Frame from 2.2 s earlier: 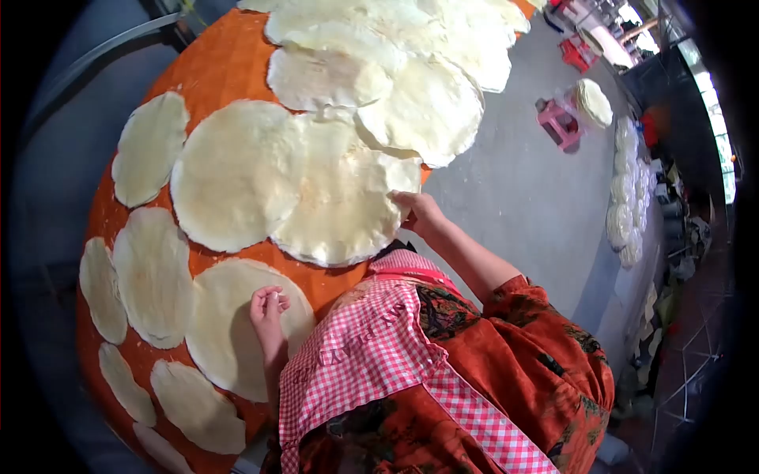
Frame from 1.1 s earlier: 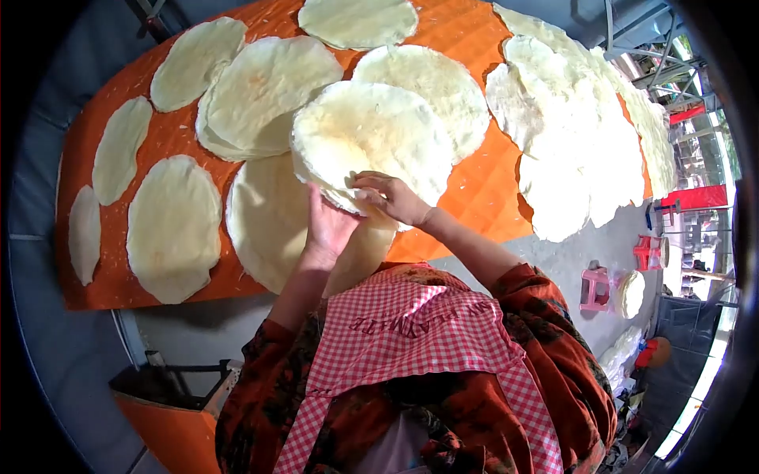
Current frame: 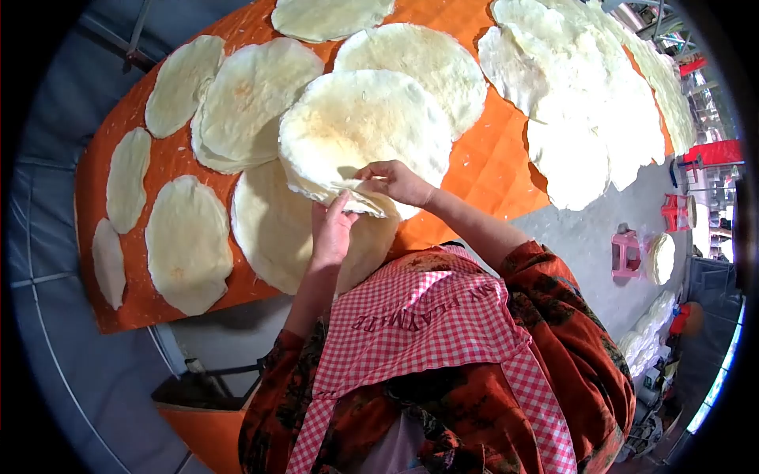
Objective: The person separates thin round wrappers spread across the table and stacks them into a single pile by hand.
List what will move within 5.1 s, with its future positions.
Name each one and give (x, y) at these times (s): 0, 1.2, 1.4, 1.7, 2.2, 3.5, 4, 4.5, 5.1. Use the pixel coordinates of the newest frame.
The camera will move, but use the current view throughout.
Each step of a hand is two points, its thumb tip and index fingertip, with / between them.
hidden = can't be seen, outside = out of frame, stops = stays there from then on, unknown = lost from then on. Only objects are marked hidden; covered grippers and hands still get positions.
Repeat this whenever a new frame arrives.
thin round wrapper: (365, 136) (369, 132) (381, 120) (461, 61) outside hidden hidden hidden hidden
thin round wrapper: hidden hidden hidden (314, 192) (324, 184) (325, 166) (332, 157) (345, 149) (345, 145)
left hand: (342, 192)/(339, 178) (337, 203)/(329, 190) (329, 196)/(319, 181) (296, 233)/(291, 222) (309, 228)/(311, 210) (294, 228)/(307, 208) (299, 220)/(303, 206) (304, 210)/(305, 197) (326, 185)/(321, 183)
right hand: (364, 187)/(361, 183) (346, 208)/(345, 175) (377, 144)/(374, 135) (514, 48)/(510, 47) outside (325, 221)/(320, 214) (282, 191)/(290, 186) (298, 196)/(316, 182) (338, 180)/(339, 175)

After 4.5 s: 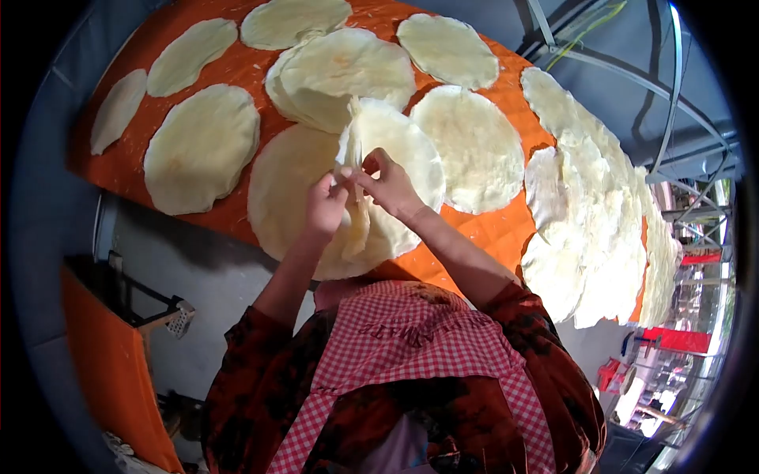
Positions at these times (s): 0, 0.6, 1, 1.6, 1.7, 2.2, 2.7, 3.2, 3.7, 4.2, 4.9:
thin round wrapper: (391, 166) (392, 162) (417, 175) (515, 149) (528, 137) (546, 156) stops
thin round wrapper: hidden hidden (327, 198) (308, 198) (309, 198) (381, 162) (512, 259) (492, 261) stops
thin round wrapper: (470, 148) (470, 148) (470, 148) (470, 148) (470, 148) (470, 148) (470, 148) (472, 150) (481, 133) (338, 168) (333, 167)
left hand: (342, 187)/(349, 178) (378, 179)/(373, 176) (296, 181)/(301, 177) (248, 196)/(251, 191) (256, 200)/(259, 193) (399, 166)/(390, 149) (401, 222)/(404, 218) (332, 252)/(333, 244) (332, 246)/(333, 241) (267, 160)/(292, 160) (277, 168)/(286, 164)
right hand: (353, 172)/(369, 172) (384, 183)/(387, 180) (488, 174)/(487, 175) (594, 148)/(592, 147) (599, 157)/(598, 154) (427, 243)/(439, 200) (539, 304)/(543, 301) (521, 194)/(520, 197) (524, 123)/(529, 113) (285, 215)/(299, 195) (301, 176)/(305, 168)

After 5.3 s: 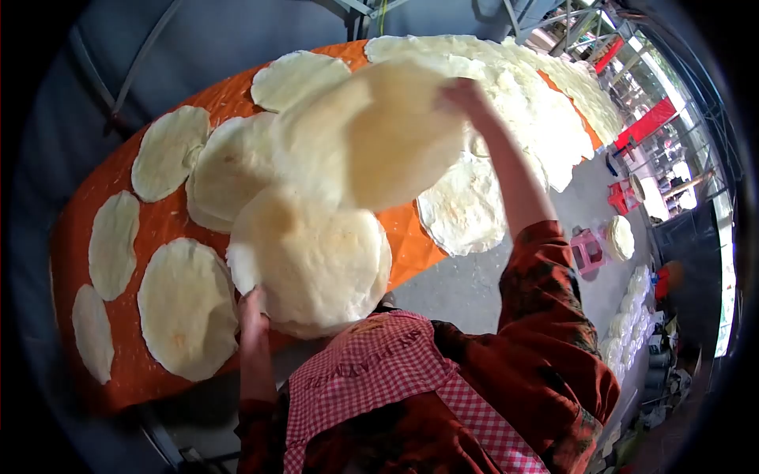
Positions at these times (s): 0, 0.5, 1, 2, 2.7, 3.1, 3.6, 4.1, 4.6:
thin round wrapper: (370, 136) (440, 133) (440, 133) hidden hidden hidden hidden hidden hidden
thin round wrapper: (308, 258) (306, 232) (360, 94) (385, 91) hidden hidden hidden hidden hidden
thin round wrapper: (299, 79) (299, 79) (299, 79) (297, 74) (268, 233) stops
left hand: (256, 285)/(255, 279) (266, 264)/(264, 256) (302, 263)/(292, 254) (324, 247)/(314, 240) (232, 293)/(245, 268) (234, 292)/(247, 271) (243, 281)/(254, 265) (232, 276)/(243, 264) (233, 271)/(242, 259)
right hand: (438, 94)/(438, 101) (328, 274)/(322, 230) (407, 36)/(405, 35) (308, 73)/(307, 67) (316, 267)/(303, 258) (269, 302)/(252, 269) (250, 268)/(255, 259) (253, 271)/(244, 253) (257, 282)/(245, 256)

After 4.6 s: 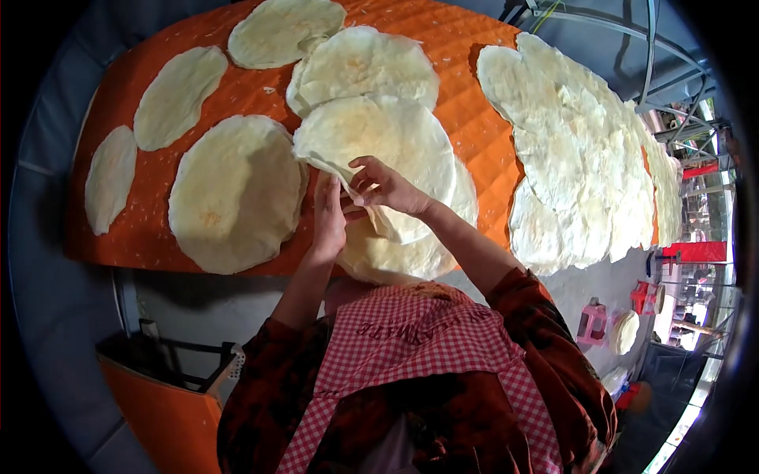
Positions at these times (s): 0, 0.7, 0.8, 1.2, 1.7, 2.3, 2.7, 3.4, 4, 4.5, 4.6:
thin round wrapper: (376, 158) (377, 159) (377, 160) (431, 127) (478, 51) (477, 34) (477, 34) hidden hidden hidden hidden
thin round wrapper: hidden hidden hidden (336, 176) (364, 172) (357, 174) (327, 152) (509, 67) (616, 135) (315, 208) (306, 209)
left hand: (331, 178)/(340, 170) (341, 182)/(345, 177) (350, 190)/(348, 178) (291, 202)/(292, 202) (309, 231)/(294, 206) (297, 217)/(305, 207) (272, 170)/(290, 159) (289, 245)/(300, 236) (384, 201)/(380, 174) (263, 214)/(295, 202) (257, 214)/(294, 204)
right hand: (356, 203)/(352, 168) (362, 197)/(356, 188) (359, 200)/(356, 190) (489, 121)/(485, 122) (531, 8)/(527, 4) (433, 177)/(422, 150) (384, 200)/(366, 183) (556, 86)/(555, 81) (540, 88)/(534, 80) (310, 267)/(311, 224) (302, 267)/(311, 222)

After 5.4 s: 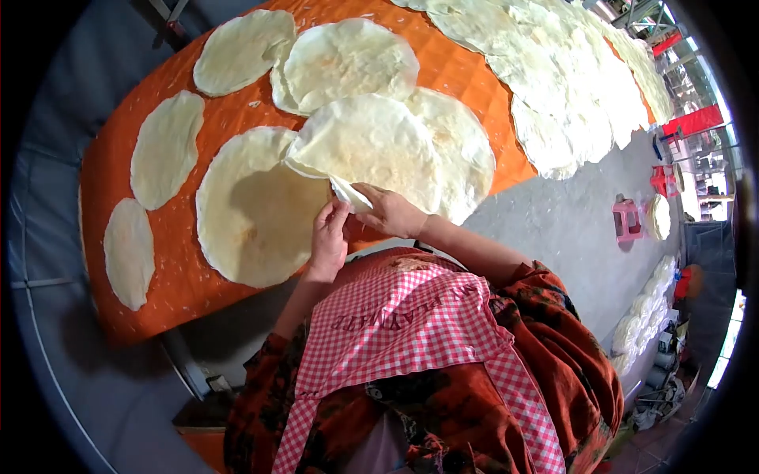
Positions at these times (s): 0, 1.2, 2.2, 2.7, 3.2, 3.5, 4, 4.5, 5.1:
thin round wrapper: (365, 152) (456, 153) (551, 76) (551, 76) (551, 76) (551, 76) (551, 76) hidden hidden
thin round wrapper: hidden (264, 227) (304, 137) (341, 198) (497, 131) (506, 128) stops
thin round wrapper stack: (448, 154) (448, 154) (448, 154) (448, 154) (448, 154) (448, 154) (410, 158) (271, 88) (247, 173)
left hand: (346, 206)/(349, 202) (205, 240)/(209, 232) (244, 114)/(257, 102) (279, 205)/(287, 199) (407, 121)/(408, 121) (328, 197)/(330, 197) (278, 215)/(282, 215) (199, 203)/(229, 174) (192, 235)/(200, 214)
right hand: (360, 221)/(356, 186) (469, 141)/(465, 141) (378, 193)/(376, 171) (415, 211)/(407, 203) (552, 153)/(562, 149) (479, 202)/(469, 205) (460, 189)/(460, 181) (199, 133)/(197, 114) (387, 87)/(385, 95)

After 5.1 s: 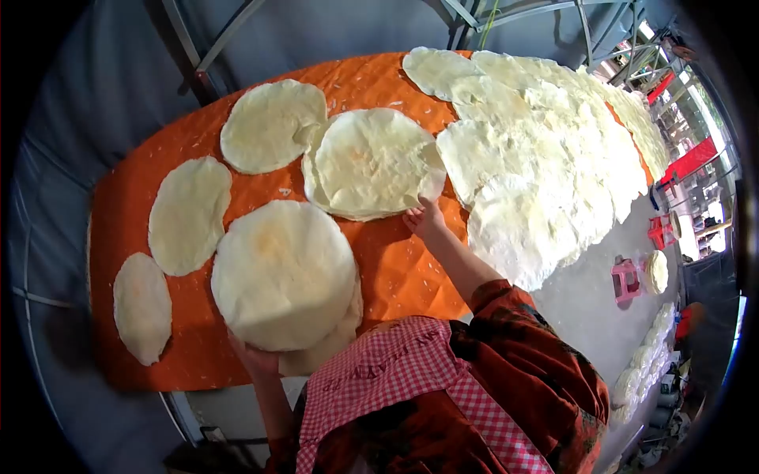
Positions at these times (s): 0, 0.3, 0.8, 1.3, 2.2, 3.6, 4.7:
thin round wrapper stack: (285, 275) (283, 272) (241, 258) (251, 297) (257, 284) hidden hidden
thin round wrapper stack: (374, 164) (369, 156) (290, 203) (294, 245) (298, 239) (298, 263) (301, 250)
thin round wrapper: hidden hidden hidden hidden hidden (377, 48) (335, 99)
left hand: (232, 331)/(237, 308) (239, 334)/(238, 323) (229, 291)/(253, 258) (255, 303)/(264, 282) (276, 300)/(274, 290) (267, 337)/(264, 329) (284, 320)/(281, 306)
right hand: (418, 194)/(415, 200) (404, 161)/(405, 156) (311, 288)/(290, 262) (300, 302)/(288, 272) (289, 297)/(289, 280) (425, 47)/(429, 47) (289, 313)/(287, 297)

